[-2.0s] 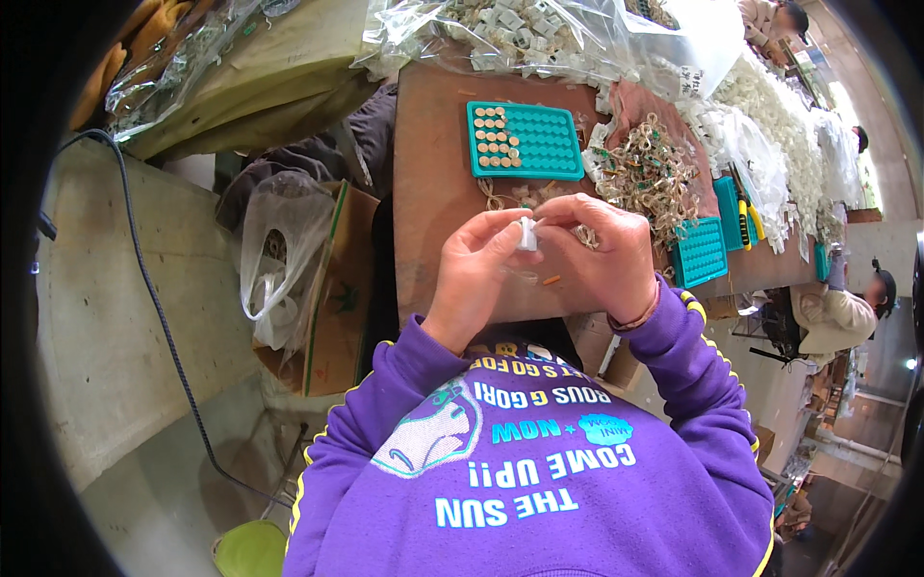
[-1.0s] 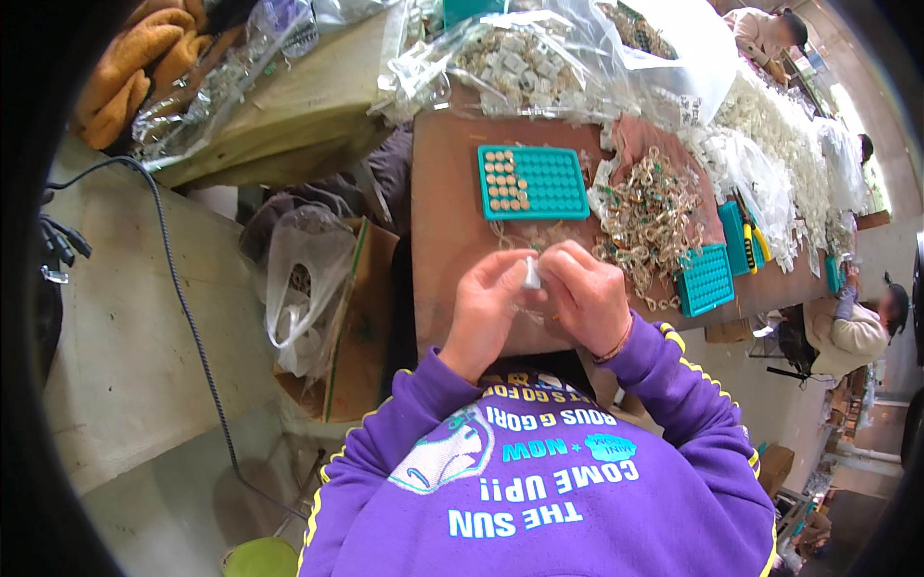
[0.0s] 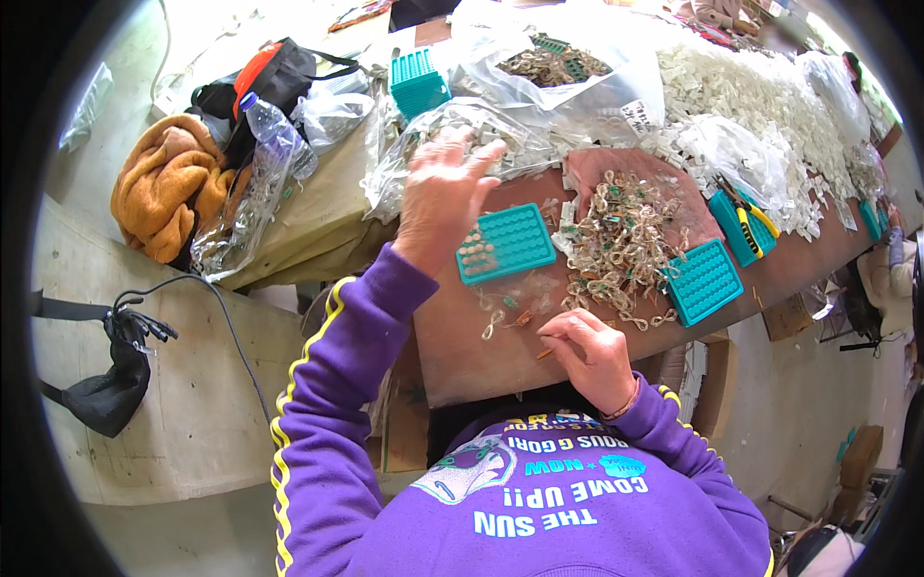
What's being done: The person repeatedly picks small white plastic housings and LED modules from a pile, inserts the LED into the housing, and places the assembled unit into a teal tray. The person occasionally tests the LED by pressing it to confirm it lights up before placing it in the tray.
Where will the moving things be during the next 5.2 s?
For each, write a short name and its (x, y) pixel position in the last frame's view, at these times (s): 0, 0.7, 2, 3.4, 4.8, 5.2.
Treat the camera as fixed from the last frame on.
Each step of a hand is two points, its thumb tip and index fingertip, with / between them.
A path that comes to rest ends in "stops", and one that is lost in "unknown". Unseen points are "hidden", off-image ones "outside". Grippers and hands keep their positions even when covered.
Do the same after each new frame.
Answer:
small white plastic housing: (559, 179) (548, 184) (480, 323) (483, 327) (525, 330) (516, 356)
LED module with coiled wire: hidden hidden (551, 311) (541, 348) (563, 340) (562, 377)
left hand: (491, 182)/(497, 155) (537, 181)/(550, 171) (502, 318)/(513, 301) (515, 326)/(520, 316) (521, 329)/(533, 311) (515, 357)/(524, 337)
right hand: (551, 337)/(550, 330) (579, 331)/(578, 323) (532, 313)/(536, 312) (539, 345)/(537, 347) (563, 334)/(558, 328) (565, 355)/(556, 349)

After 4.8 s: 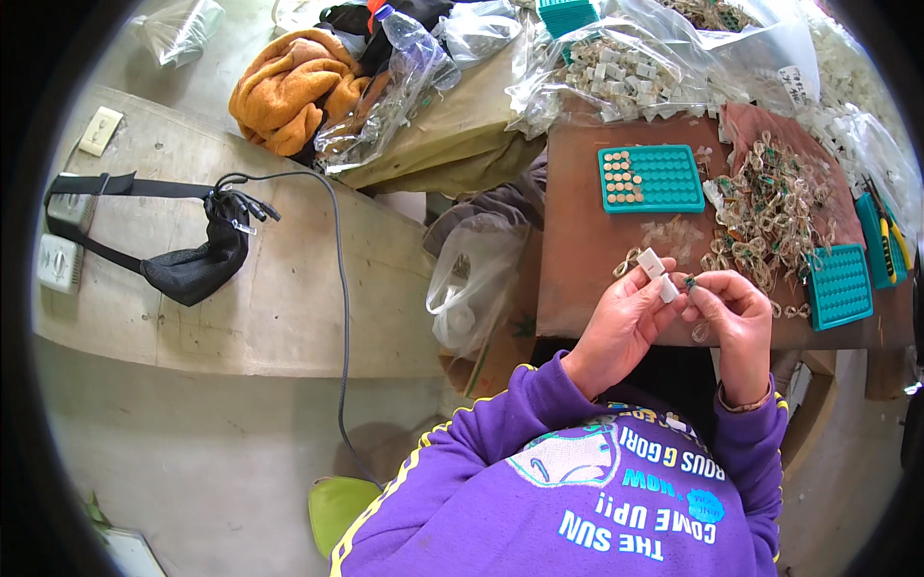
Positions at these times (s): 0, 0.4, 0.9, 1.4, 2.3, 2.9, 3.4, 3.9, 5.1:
small white plastic housing: (658, 276) (643, 299) (679, 304) (667, 281) (673, 285) (648, 242) (649, 245) (641, 236) (608, 214)
LED module with coiled wire: (694, 299) (684, 339) (698, 340) (699, 318) (673, 335) (654, 282) (664, 295) (642, 285) (624, 262)
button cell battery: hidden hidden hidden hidden hidden hidden hidden (630, 180) (629, 155)
left hand: (654, 272)/(670, 258) (641, 301)/(655, 283) (664, 302)/(674, 288) (659, 291)/(662, 271) (667, 314)/(658, 289) (649, 264)/(638, 254) (646, 260)/(637, 252) (623, 237)/(637, 237) (596, 220)/(604, 217)
right hand: (696, 291)/(693, 283) (694, 313)/(686, 304) (698, 311)/(687, 308) (697, 294)/(689, 292) (676, 315)/(677, 305) (663, 279)/(667, 280) (671, 273)/(675, 269) (646, 272)/(651, 268) (642, 151)/(640, 142)

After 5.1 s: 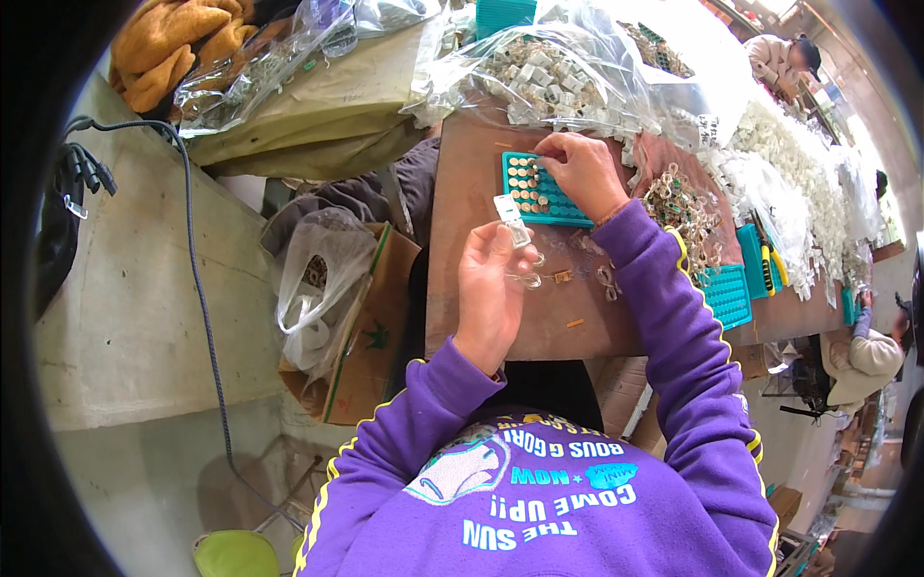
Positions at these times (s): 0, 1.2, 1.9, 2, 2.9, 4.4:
small white plastic housing: (513, 222) (533, 227) (520, 224) (522, 224) (535, 231) (560, 259)
LED module with coiled wire: (527, 276) (532, 281) (533, 279) (533, 280) (535, 284) (549, 297)
button cell battery: (536, 163) (533, 234) hidden hidden hidden hidden
button cell battery: hidden hidden (534, 173) (534, 165) (538, 238) hidden
left hand: (500, 228)/(506, 225) (519, 233)/(526, 228) (507, 228)/(513, 228) (507, 227)/(513, 226) (521, 233)/(527, 231) (541, 247)/(556, 241)
right hand: (544, 160)/(543, 151) (547, 239)/(547, 232) (550, 162)/(543, 154) (543, 161)/(538, 155) (548, 236)/(548, 228) (574, 262)/(573, 242)

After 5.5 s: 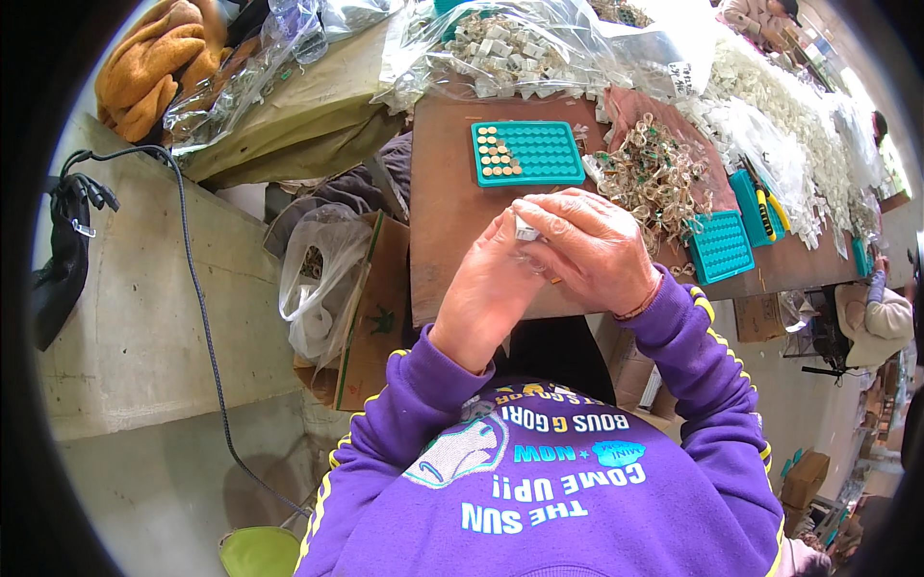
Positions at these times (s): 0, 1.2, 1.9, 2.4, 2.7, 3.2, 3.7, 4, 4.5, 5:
small white plastic housing: (525, 229) (536, 232) (510, 211) (513, 213) (516, 214) (523, 222) (533, 241) stops
left hand: (502, 216)/(532, 203) (530, 235)/(531, 225) (493, 210)/(500, 197) (494, 213)/(503, 202) (496, 215)/(505, 204) (504, 218)/(512, 205) (523, 224)/(529, 217) (518, 223)/(525, 221) (505, 219)/(518, 217) (515, 219)/(521, 220)
right hand: (534, 243)/(526, 207) (544, 241)/(550, 231) (596, 128)/(586, 121) (596, 130)/(592, 127) (596, 116)/(597, 109) (548, 221)/(546, 213) (547, 222)/(541, 210) (544, 221)/(535, 212) stops

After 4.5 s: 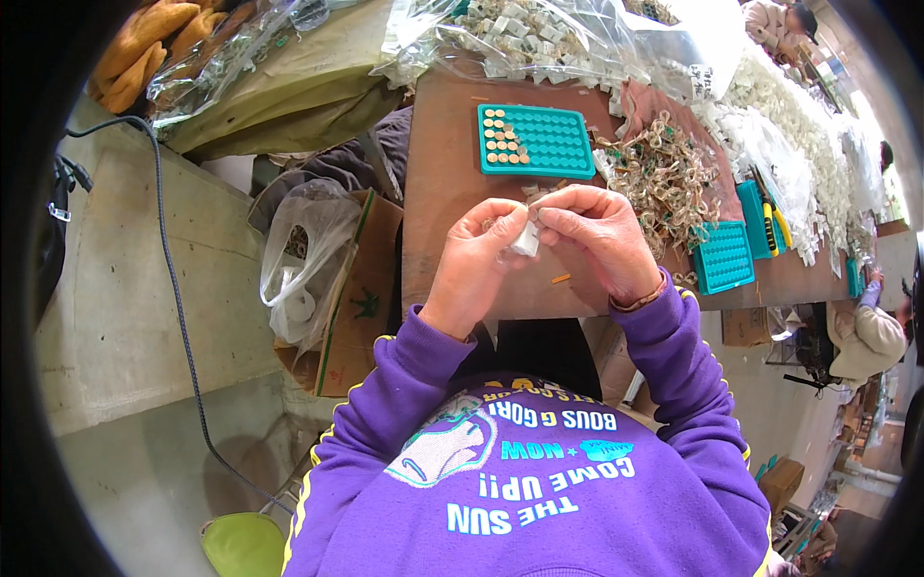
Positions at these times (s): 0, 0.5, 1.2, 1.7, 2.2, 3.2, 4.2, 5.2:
left hand: (509, 211)/(523, 209) (520, 212)/(526, 213) (535, 218)/(539, 217) (514, 212)/(525, 210) unknown
right hand: (550, 215)/(537, 209) (547, 215)/(540, 209) (548, 202)/(546, 217) (558, 206)/(536, 208) (556, 205)/(536, 206) (549, 218)/(544, 223) (565, 239)/(563, 223) (546, 230)/(551, 223)

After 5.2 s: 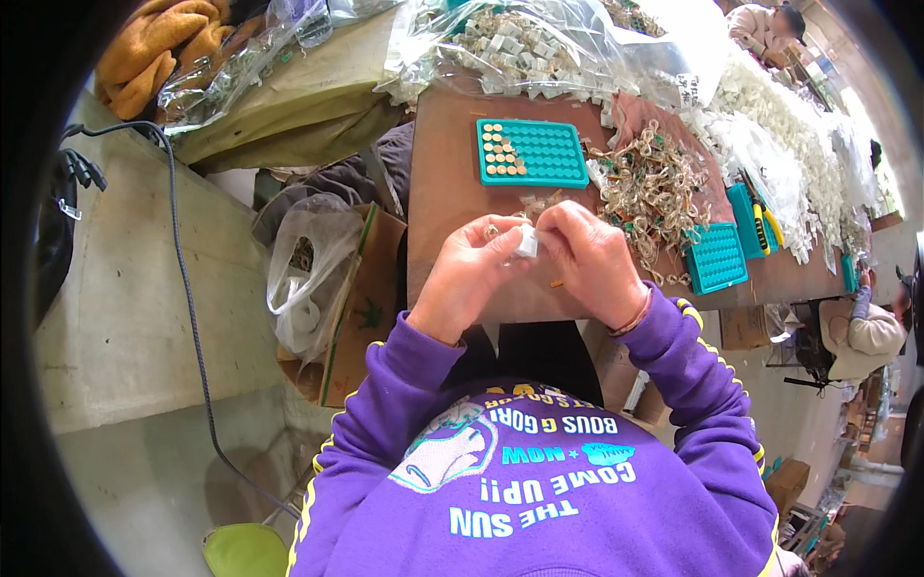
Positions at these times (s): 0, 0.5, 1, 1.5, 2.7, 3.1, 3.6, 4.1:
small white plastic housing: (595, 173) (595, 173) (595, 173) (595, 173) (596, 174) (586, 166) (571, 153) (517, 191)
LED module with coiled wire: hidden hidden hidden hidden hidden (591, 241) (600, 244) (551, 217)
left hand: (510, 227)/(527, 224) (505, 229)/(522, 227) (500, 227)/(518, 224) (509, 232)/(521, 226) (576, 171)/(585, 160) (584, 162)/(589, 152) (553, 167)/(562, 138) (504, 202)/(512, 190)
right hand: (543, 236)/(548, 229) (538, 239)/(542, 229) (534, 240)/(537, 234) (539, 243)/(544, 227) (578, 242)/(583, 228) (604, 235)/(598, 222) (620, 219)/(612, 216) (562, 213)/(558, 208)

